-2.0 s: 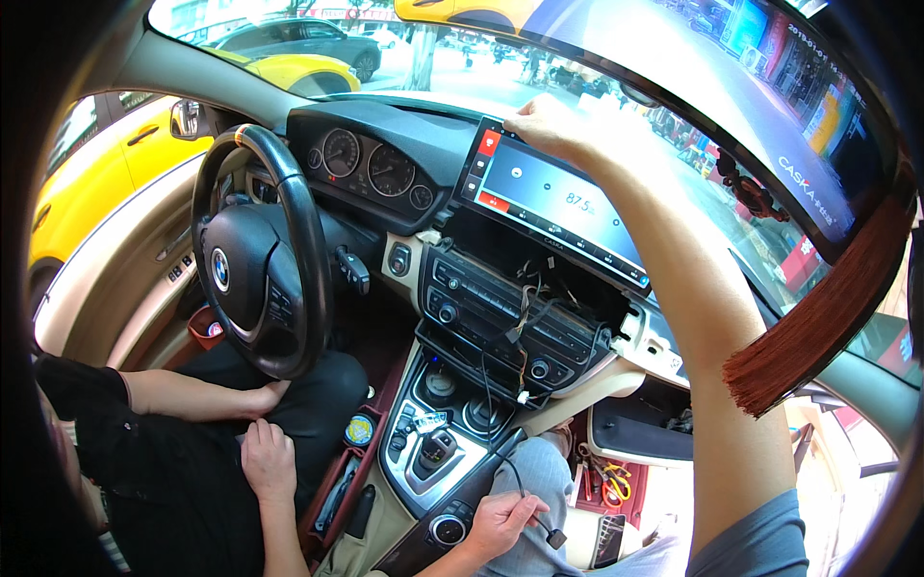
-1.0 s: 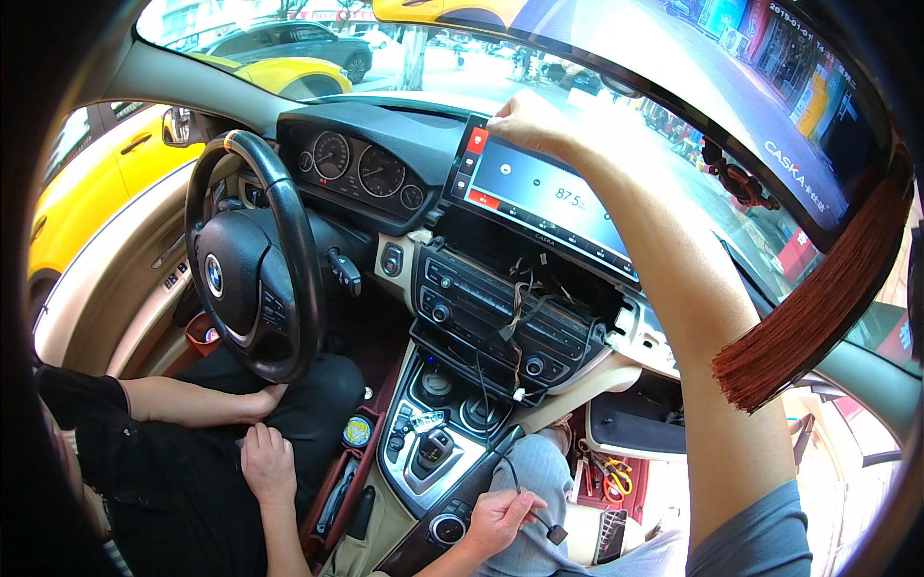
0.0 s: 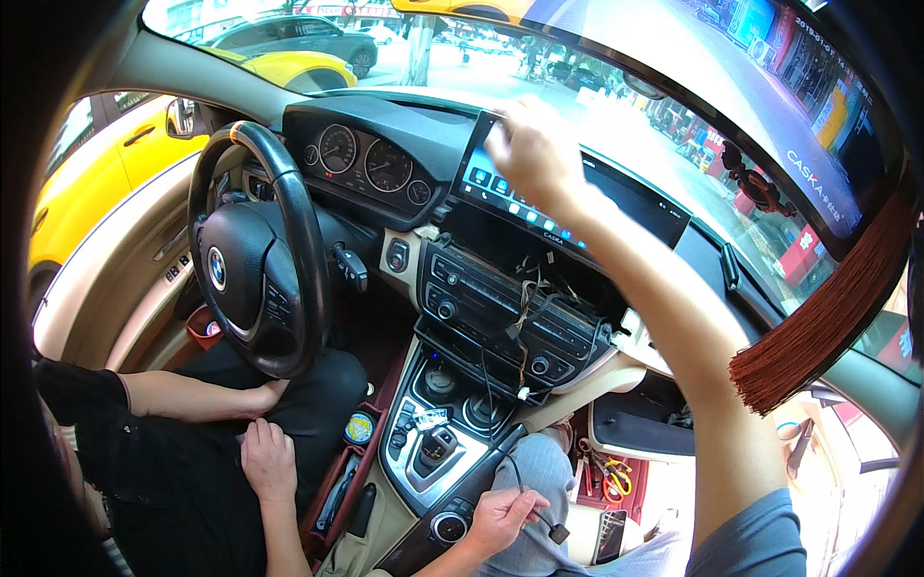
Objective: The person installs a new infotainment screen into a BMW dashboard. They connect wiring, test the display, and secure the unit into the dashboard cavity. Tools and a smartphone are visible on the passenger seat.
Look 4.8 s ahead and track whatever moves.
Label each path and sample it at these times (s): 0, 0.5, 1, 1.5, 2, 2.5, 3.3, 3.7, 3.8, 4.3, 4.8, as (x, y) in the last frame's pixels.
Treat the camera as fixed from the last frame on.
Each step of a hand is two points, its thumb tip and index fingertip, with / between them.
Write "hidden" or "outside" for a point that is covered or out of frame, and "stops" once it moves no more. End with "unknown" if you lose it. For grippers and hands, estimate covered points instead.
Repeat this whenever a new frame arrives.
right hand: (496, 140)/(500, 121) (456, 253)/(464, 208) (459, 251)/(466, 210) (460, 238)/(469, 195) (462, 204)/(481, 160) (479, 222)/(491, 176) (478, 266)/(483, 218) (487, 260)/(484, 215) (486, 259)/(482, 214) (467, 231)/(467, 185) (469, 207)/(479, 160)

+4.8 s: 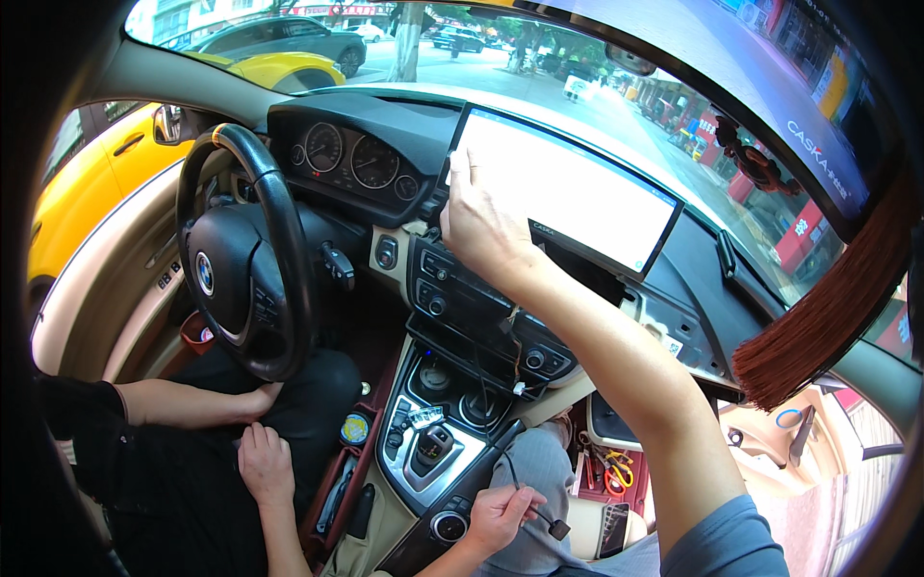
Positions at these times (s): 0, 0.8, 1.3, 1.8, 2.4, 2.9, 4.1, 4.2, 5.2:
right hand: (457, 200)/(465, 152) (462, 239)/(460, 188) (465, 238)/(460, 192) (465, 246)/(459, 198) (467, 239)/(463, 192) (466, 226)/(470, 173) (494, 269)/(491, 222) (494, 269)/(491, 221) (448, 212)/(456, 163)

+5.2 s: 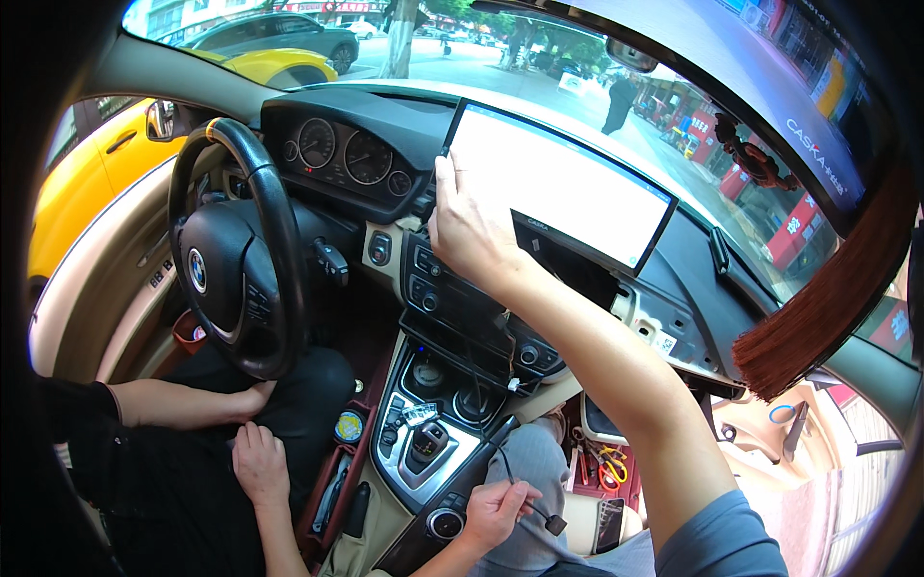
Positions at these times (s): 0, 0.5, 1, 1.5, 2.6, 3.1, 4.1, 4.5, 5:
right hand: (442, 208)/(450, 159) (446, 220)/(453, 167) (476, 252)/(480, 200) (495, 260)/(500, 209) (509, 273)/(510, 224) (536, 290)/(539, 242) (542, 290)/(548, 242) (556, 280)/(568, 229) (565, 267)/(582, 215)

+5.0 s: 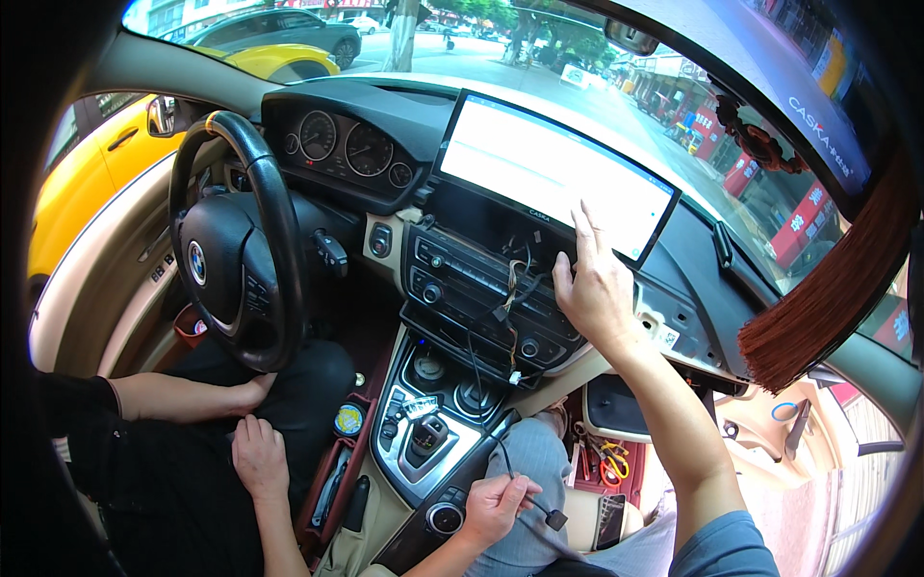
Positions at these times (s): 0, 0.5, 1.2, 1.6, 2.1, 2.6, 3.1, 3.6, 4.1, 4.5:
right hand: (567, 259)/(584, 207) (568, 257)/(586, 204) (561, 270)/(577, 214) (567, 259)/(584, 206) (571, 250)/(586, 199) (571, 246)/(587, 195) (570, 246)/(585, 196) (525, 243)/(535, 196) (441, 197)/(448, 144) (393, 220)/(396, 167)

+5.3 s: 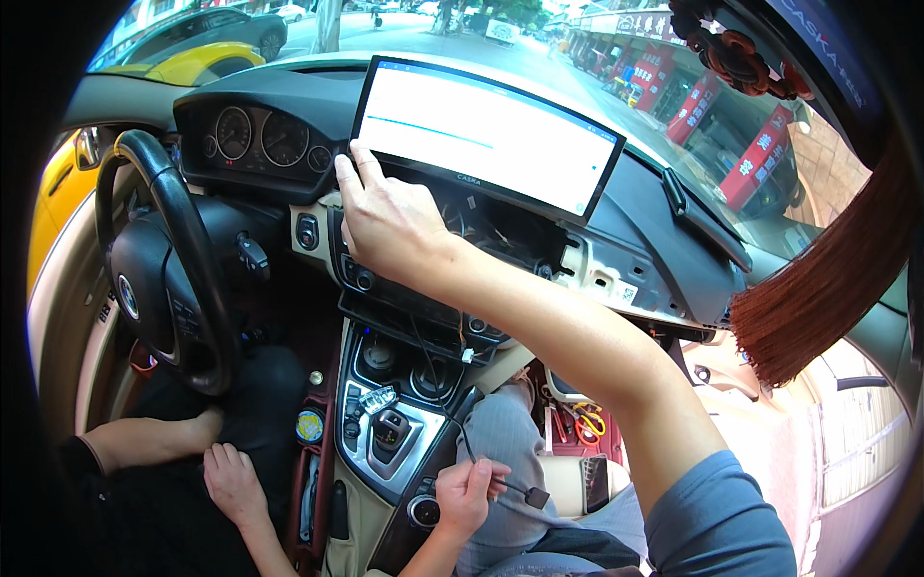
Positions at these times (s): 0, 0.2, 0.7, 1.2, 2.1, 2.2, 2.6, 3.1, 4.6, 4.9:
right hand: (355, 214)/(352, 158) (356, 214)/(351, 161) (361, 203)/(356, 151) (389, 55)/(408, 66) (377, 55)/(414, 73) (379, 54)/(416, 73) (391, 50)/(413, 70) (381, 203)/(384, 158) (391, 191)/(400, 129) (424, 221)/(433, 160)

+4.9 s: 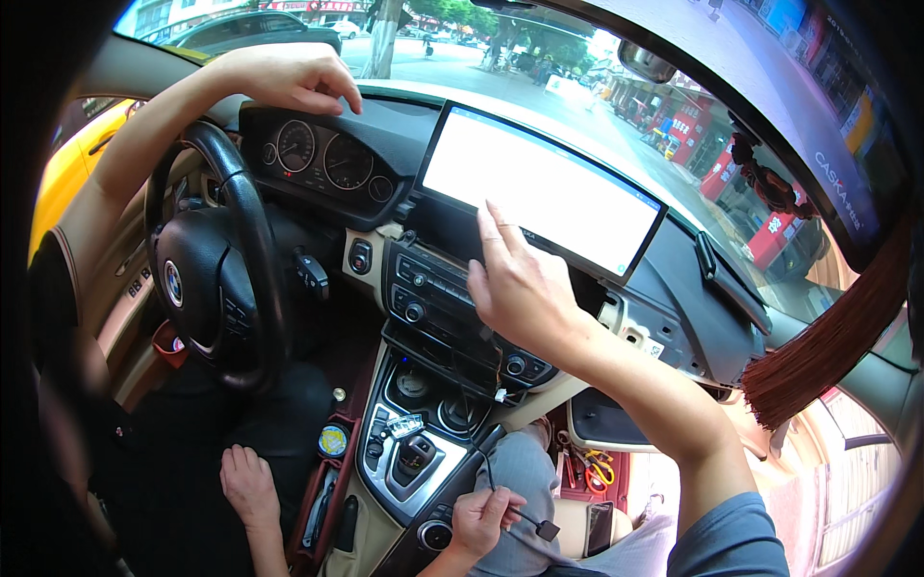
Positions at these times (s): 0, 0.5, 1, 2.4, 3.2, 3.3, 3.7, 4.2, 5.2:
right hand: (481, 266)/(494, 210) (565, 296)/(580, 245) (563, 299)/(578, 254) (648, 229)/(635, 232) (648, 232)/(635, 239) (647, 233)/(635, 240) (643, 230)/(631, 237) (653, 233)/(640, 246) (641, 231)/(650, 218)

